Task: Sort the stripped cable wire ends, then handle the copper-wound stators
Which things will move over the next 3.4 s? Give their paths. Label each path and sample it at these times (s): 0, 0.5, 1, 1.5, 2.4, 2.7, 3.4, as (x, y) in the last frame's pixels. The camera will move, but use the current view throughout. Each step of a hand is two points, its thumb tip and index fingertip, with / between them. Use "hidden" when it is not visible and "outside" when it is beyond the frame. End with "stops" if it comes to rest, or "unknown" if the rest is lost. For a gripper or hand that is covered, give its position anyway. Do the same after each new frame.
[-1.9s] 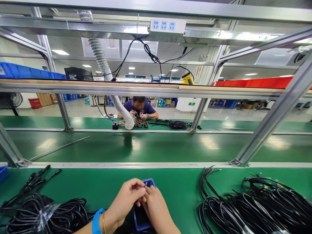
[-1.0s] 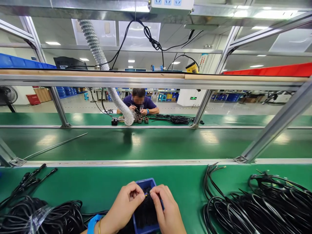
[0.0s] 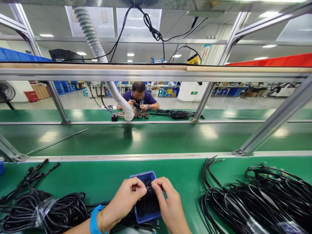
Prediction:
black cable bundle with clear wrap: (44, 209) (44, 210) (43, 211) (44, 210) (40, 211) (38, 214) (41, 214)
left hand: (150, 188)/(145, 194) (150, 189)/(146, 194) (150, 188)/(145, 193) (151, 193)/(145, 197) (146, 197)/(143, 190) (145, 198)/(141, 191) (122, 233)/(126, 212)
right hand: (154, 183)/(151, 190) (153, 185)/(150, 192) (153, 185)/(148, 187) (155, 185)/(150, 184) (146, 193)/(145, 183) (147, 191)/(145, 181) (160, 180)/(158, 174)

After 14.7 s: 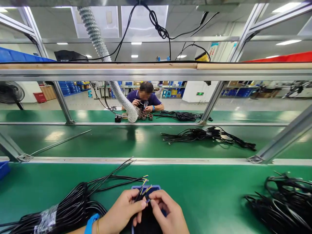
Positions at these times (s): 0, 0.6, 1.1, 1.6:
right hand: (151, 199)/(147, 200) (157, 201)/(153, 205) (159, 200)/(155, 190) (154, 206)/(146, 200)

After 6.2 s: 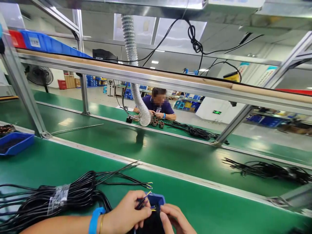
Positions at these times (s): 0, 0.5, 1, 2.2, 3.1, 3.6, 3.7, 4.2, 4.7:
left hand: (155, 212)/(148, 210) (155, 213)/(149, 211) (156, 215)/(150, 216) (154, 219)/(148, 216) (152, 213)/(148, 215) (154, 215)/(149, 216) (154, 215)/(149, 216) (150, 222)/(149, 212) (151, 211)/(152, 205)

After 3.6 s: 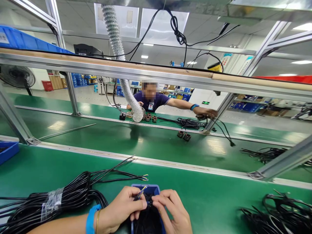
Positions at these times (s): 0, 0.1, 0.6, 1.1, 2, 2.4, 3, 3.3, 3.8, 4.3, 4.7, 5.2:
black cable bundle with clear wrap: (53, 202) (52, 202) (52, 204) (50, 204) (53, 204) (53, 204) (54, 203) (54, 203) (54, 204) (53, 203) (53, 203) (58, 199)
left hand: (149, 205)/(144, 206) (149, 204)/(144, 206) (146, 211)/(144, 202) (146, 201)/(147, 196) (148, 203)/(143, 205) (149, 204)/(146, 207) (149, 209)/(145, 212) (151, 210)/(146, 213) (149, 205)/(145, 207) (149, 205)/(144, 207) (146, 209)/(146, 208) (150, 211)/(140, 203)
right hand: (156, 202)/(152, 202) (155, 202)/(150, 202) (151, 203)/(148, 207) (149, 216)/(144, 214) (157, 201)/(152, 201) (154, 202)/(149, 202) (156, 200)/(150, 199) (157, 202)/(150, 201) (154, 198)/(150, 197) (151, 200)/(149, 199) (151, 201)/(147, 200) (150, 204)/(145, 200)

